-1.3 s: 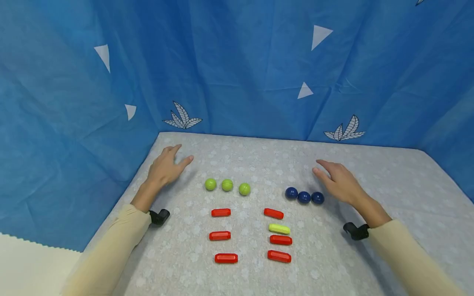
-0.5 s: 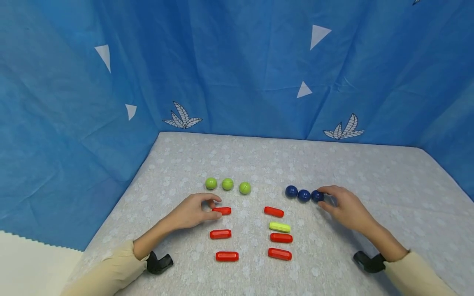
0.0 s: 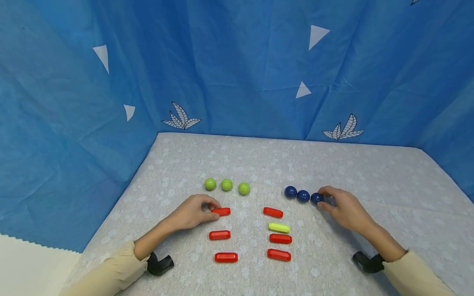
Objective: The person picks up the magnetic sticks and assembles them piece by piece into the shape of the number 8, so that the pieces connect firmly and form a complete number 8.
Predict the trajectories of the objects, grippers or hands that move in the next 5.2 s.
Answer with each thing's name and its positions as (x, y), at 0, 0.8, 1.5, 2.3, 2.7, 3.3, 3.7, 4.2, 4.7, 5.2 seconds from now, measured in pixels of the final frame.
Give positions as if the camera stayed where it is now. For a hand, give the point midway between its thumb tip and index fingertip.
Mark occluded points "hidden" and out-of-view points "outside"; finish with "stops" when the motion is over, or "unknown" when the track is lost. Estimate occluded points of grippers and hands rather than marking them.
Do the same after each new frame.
red magnetic stick: (221, 211) (224, 209) (229, 208) (231, 206) (235, 205) (241, 208) stops
dark blue magnetic ball: (317, 199) (297, 199) (259, 205) (255, 209) stops
left hand: (219, 216) (221, 213) (226, 212) (228, 210) (233, 208) (238, 209) (237, 209) (219, 184) (207, 181) (209, 184)
right hand: (319, 200) (298, 201) (259, 208) stops

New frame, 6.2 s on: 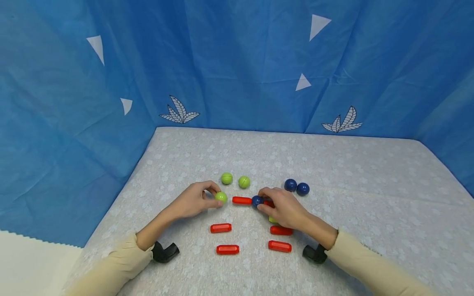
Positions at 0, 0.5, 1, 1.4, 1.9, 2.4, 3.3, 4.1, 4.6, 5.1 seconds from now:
red magnetic stick: (221, 228) (221, 228) (221, 228) (221, 228) (221, 228) (221, 228) (221, 227) (217, 209) (215, 208) (221, 212)
left hand: (220, 201) (226, 203) (226, 201) (226, 199) (225, 197) (214, 208) (220, 228) (214, 205) (212, 204) (218, 210)

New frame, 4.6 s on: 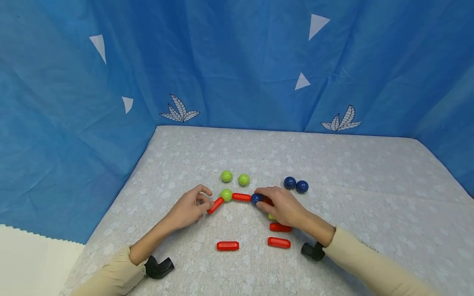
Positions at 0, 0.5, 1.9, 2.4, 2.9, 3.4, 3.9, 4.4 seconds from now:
lime green magnetic ball: (227, 176) (227, 176) (227, 176) (227, 176) (226, 176) (225, 177) (216, 185) (216, 219)
left hand: (212, 201) (219, 207) (222, 174) (226, 175) (226, 177) (224, 176) (215, 184) (215, 219)

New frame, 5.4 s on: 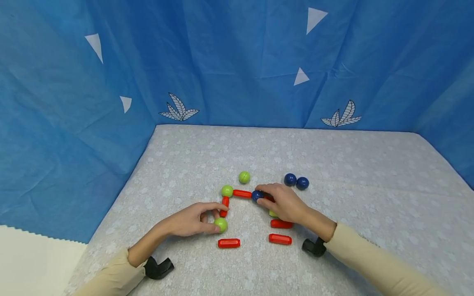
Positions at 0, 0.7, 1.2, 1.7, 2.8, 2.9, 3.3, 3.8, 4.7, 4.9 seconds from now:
red magnetic stick: (281, 224) (281, 224) (281, 224) (281, 224) (281, 224) (281, 224) (281, 224) (281, 223) (256, 222) (248, 223)

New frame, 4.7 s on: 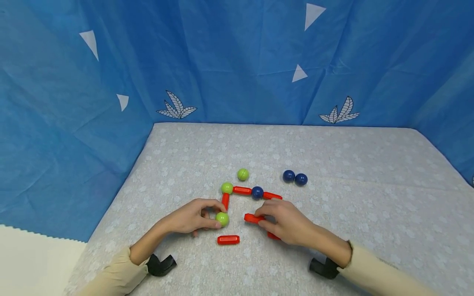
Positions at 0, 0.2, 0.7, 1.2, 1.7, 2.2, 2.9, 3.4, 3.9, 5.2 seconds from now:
red magnetic stick: (255, 219) (247, 220) (241, 220) stops
dark blue magnetic ball: (289, 176) (289, 176) (289, 176) (289, 176) (289, 176) (289, 176) (289, 176) (286, 178) (277, 191) (257, 222)
right hand: (256, 224) (248, 225) (241, 225) (240, 226) (245, 222) (277, 179) (289, 175) (286, 177) (275, 194) (254, 226)

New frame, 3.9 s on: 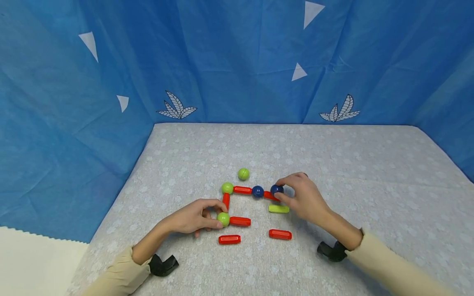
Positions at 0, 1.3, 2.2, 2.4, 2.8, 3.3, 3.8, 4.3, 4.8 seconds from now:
dark blue magnetic ball: (277, 191) (258, 222) stops
red magnetic stick: (272, 197) (272, 197) (272, 197) (272, 197) (272, 194) (266, 198) (263, 204) (262, 207) (257, 204)
right hand: (275, 193) (255, 226) (264, 203) (270, 197) (270, 196) (263, 197) (258, 203) (257, 207) (252, 206)

